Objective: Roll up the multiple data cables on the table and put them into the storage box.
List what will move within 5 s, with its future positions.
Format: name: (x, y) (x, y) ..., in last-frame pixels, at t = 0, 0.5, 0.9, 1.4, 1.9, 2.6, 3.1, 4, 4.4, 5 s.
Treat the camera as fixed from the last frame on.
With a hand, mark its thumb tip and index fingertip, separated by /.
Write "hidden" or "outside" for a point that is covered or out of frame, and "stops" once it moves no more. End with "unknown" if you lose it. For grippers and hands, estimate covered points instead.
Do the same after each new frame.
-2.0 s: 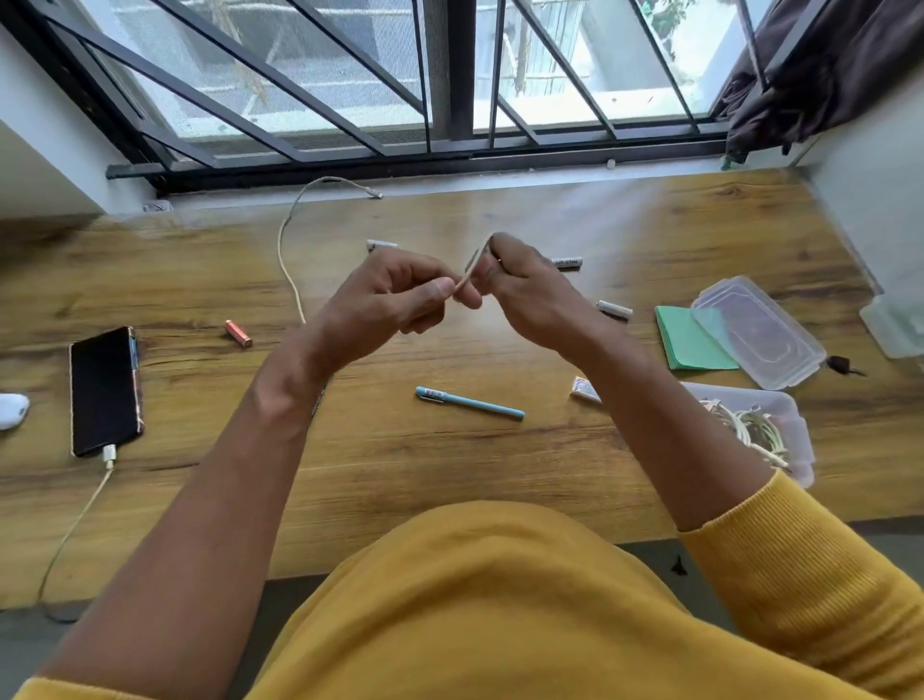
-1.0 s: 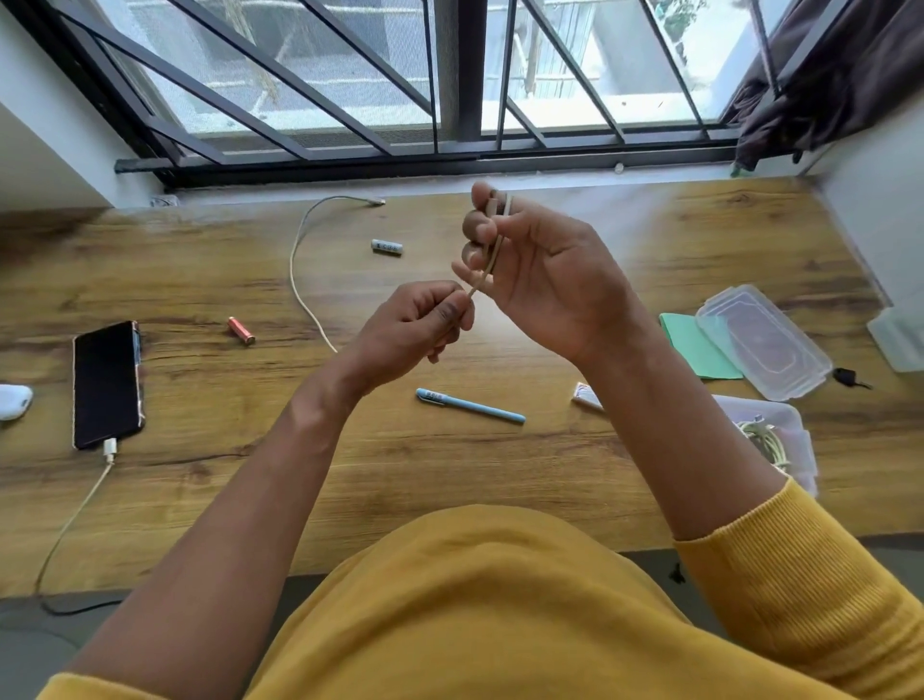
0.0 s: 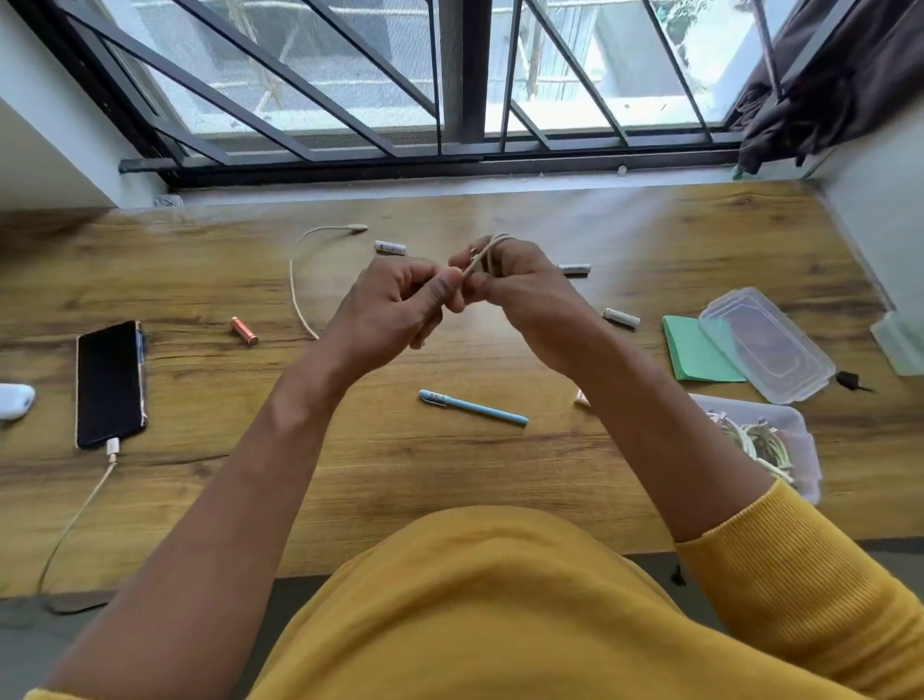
beige data cable: (482, 254) (494, 242) (500, 251) (453, 273) (498, 240) (506, 219) (500, 234) (477, 263) (512, 195) (511, 219)
left hand: (458, 272)/(457, 307) (470, 278)/(468, 319) (470, 288)/(441, 315) (453, 228)/(434, 266) (454, 229)/(469, 230) (453, 261)/(470, 264) (464, 263)/(474, 284) (444, 237)/(458, 230) (452, 253)/(472, 245) (457, 266)/(442, 280)
right hand: (479, 282)/(458, 274) (491, 280)/(486, 230) (494, 237)/(493, 257) (451, 303)/(455, 332) (470, 289)/(456, 251) (478, 258)/(466, 224) (489, 216)/(486, 239) (453, 298)/(458, 310) (482, 258)/(463, 197) (525, 223)/(487, 259)

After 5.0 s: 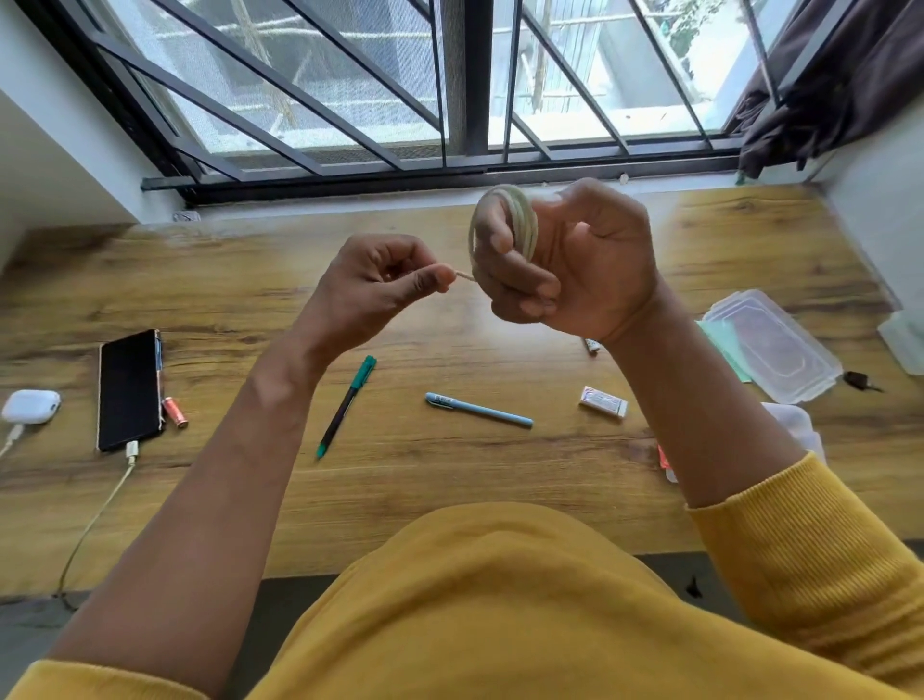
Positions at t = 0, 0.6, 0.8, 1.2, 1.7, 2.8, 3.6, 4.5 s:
beige data cable: (508, 221) (484, 286) (493, 259) (495, 251) (484, 288) (426, 307) (408, 290) (430, 277)
left hand: (458, 267)/(445, 282) (437, 284)/(447, 275) (456, 284)/(456, 284) (479, 305)/(470, 304) (405, 287)/(427, 284) (409, 258)/(422, 292) (394, 252)/(406, 279) (411, 219)/(463, 278)
right hand: (518, 222)/(485, 258) (465, 350)/(468, 326) (460, 330)/(454, 289) (464, 279)/(444, 272) (472, 277)/(437, 285) (444, 303)/(447, 284) (446, 281)/(442, 288) (441, 317)/(431, 293)

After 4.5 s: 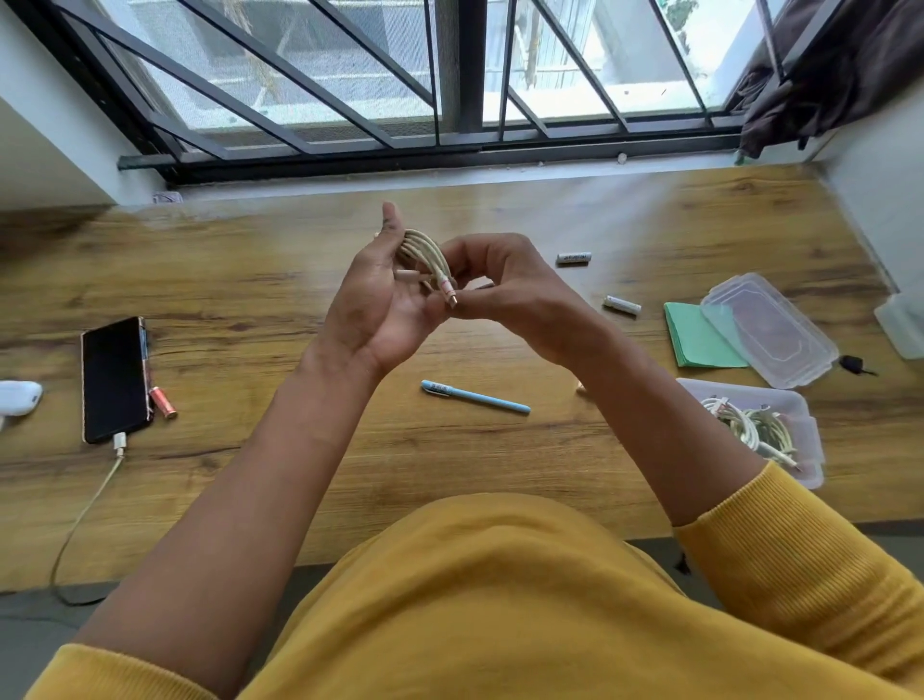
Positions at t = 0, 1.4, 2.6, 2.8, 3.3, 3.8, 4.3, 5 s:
beige data cable: (426, 263) (438, 273) (458, 257) (456, 266) (456, 271) (436, 279) (452, 263) (449, 261)
left hand: (405, 201)/(459, 263) (423, 230)/(425, 237) (456, 254)/(458, 212) (474, 249)/(464, 227) (432, 203)/(424, 201) (396, 198)/(393, 208) (419, 214)/(444, 239) (422, 237)/(446, 239)
right hand: (437, 305)/(427, 279) (462, 254)/(465, 229) (486, 240)/(478, 242) (482, 240)/(481, 244) (466, 248)/(468, 246) (451, 261)/(447, 256) (476, 239)/(472, 235) (475, 237)/(472, 231)

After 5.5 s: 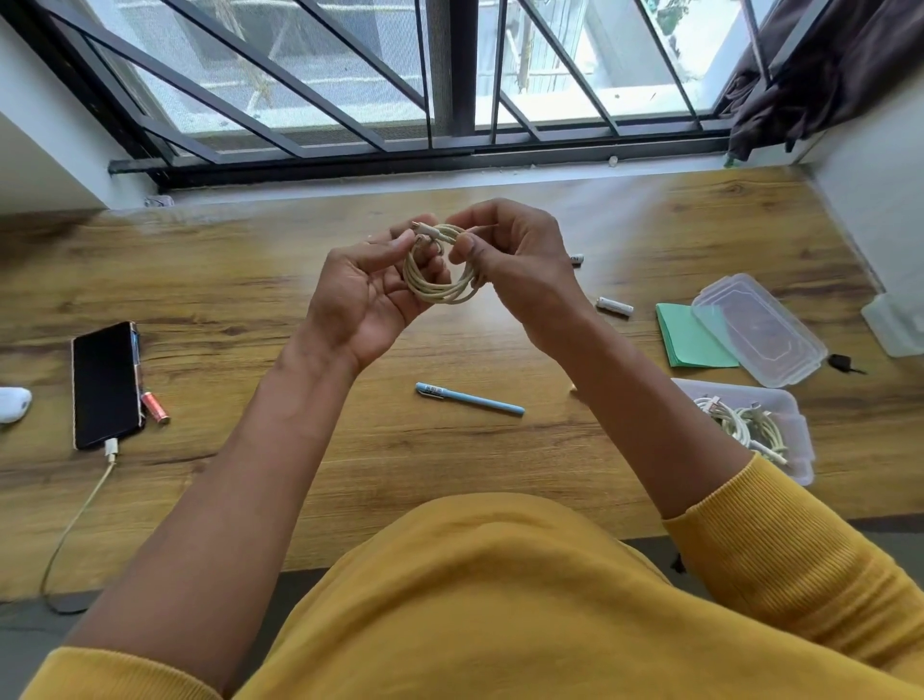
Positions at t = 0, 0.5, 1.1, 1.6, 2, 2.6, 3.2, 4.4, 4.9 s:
beige data cable: (440, 263) (437, 259) (450, 246) (486, 290) (579, 330) (735, 395) (755, 426) (754, 417) (754, 417)
left hand: (415, 248)/(434, 229) (421, 230)/(432, 233) (422, 238)/(438, 239) (456, 295)/(455, 277) (559, 331)/(556, 314) (732, 396)/(714, 369) (753, 414)/(747, 394) (778, 388)/(764, 363) (740, 326)/(727, 312)
right hand: (462, 245)/(454, 232) (451, 252)/(453, 238) (471, 248)/(482, 230) (509, 283)/(511, 273) (607, 330)/(609, 316) (773, 405)/(777, 387) (789, 424)/(797, 414) (807, 408)/(807, 400) (846, 374)/(840, 363)

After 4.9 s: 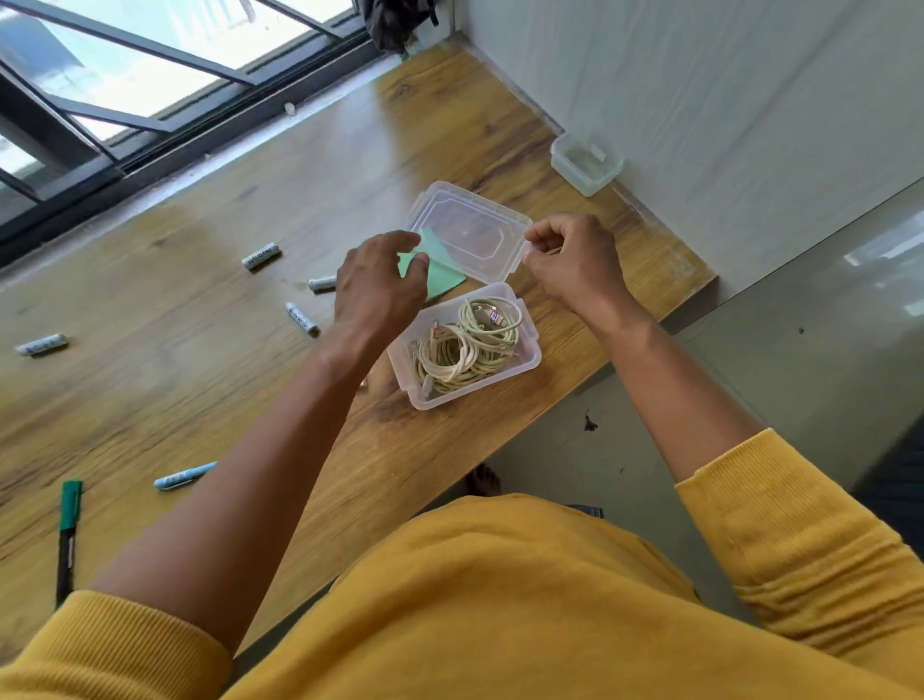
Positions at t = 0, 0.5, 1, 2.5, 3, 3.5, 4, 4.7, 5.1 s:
clear plastic lid: (469, 231) (473, 231) (456, 194) (462, 343) stops
left hand: (423, 252)/(418, 239) (415, 226)/(407, 229) (385, 172)/(378, 151) (404, 363)/(377, 347) (408, 361)/(382, 356) (410, 368)/(382, 355) (409, 370)/(395, 351) (410, 363)/(395, 344) (411, 364)/(384, 345)
right hand: (533, 248)/(528, 238) (532, 252)/(535, 234) (532, 219)/(524, 212) (519, 309)/(527, 284) (516, 315)/(522, 295) (516, 324)/(523, 301) (512, 324)/(516, 307) (512, 320)/(508, 301) (512, 320)/(524, 294)

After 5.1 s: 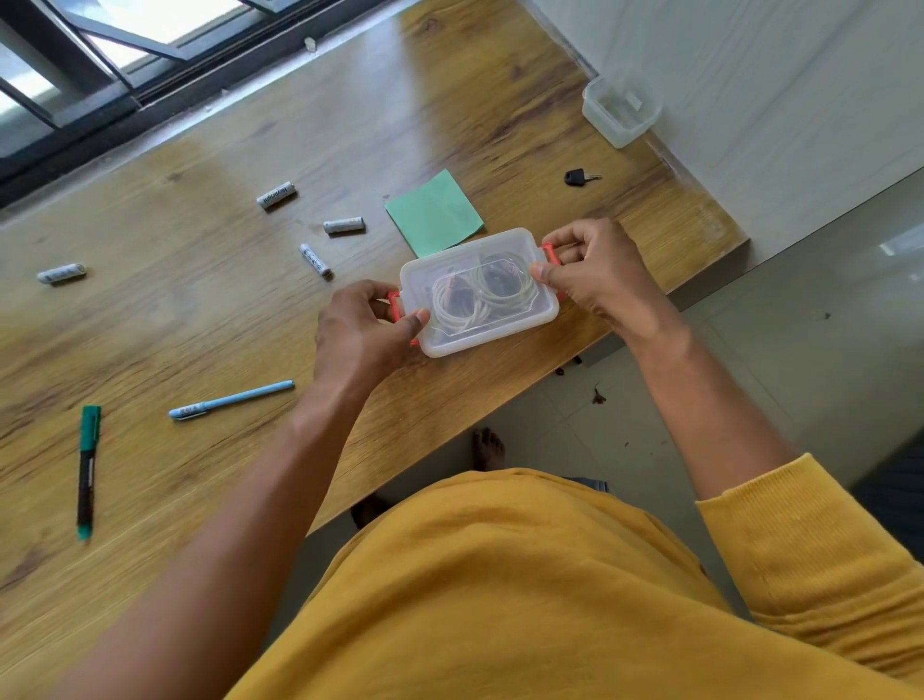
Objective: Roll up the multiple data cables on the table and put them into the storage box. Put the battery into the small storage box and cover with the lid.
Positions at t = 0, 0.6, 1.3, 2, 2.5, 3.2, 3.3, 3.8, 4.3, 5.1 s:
clear plastic lid: (479, 292) (479, 291) (479, 289) (476, 152) (493, 18) outside stops
clear storage box with red latches: (479, 299) (479, 299) (479, 296) (476, 163) (492, 33) (522, 6) (522, 10) stops
small clear storage box: (621, 110) (621, 110) (621, 110) (621, 110) (621, 110) (621, 110) (621, 110) (612, 97) (537, 112) (235, 309)
left hand: (424, 308)/(398, 288) (424, 307)/(398, 305) (423, 302)/(396, 299) (416, 151)/(395, 123) (431, 11)/outside (470, 1)/outside (470, 4)/outside (492, 77)/(500, 35) (488, 159)/(473, 102) (198, 348)/(187, 331)
right hand: (530, 270)/(544, 244) (532, 267)/(554, 259) (535, 266)/(550, 249) (538, 173)/(561, 136) (532, 61)/(551, 24) (539, 50)/(557, 12) (539, 49)/(557, 12) (612, 123)/(616, 107) (562, 145)/(552, 133) (276, 323)/(273, 315)

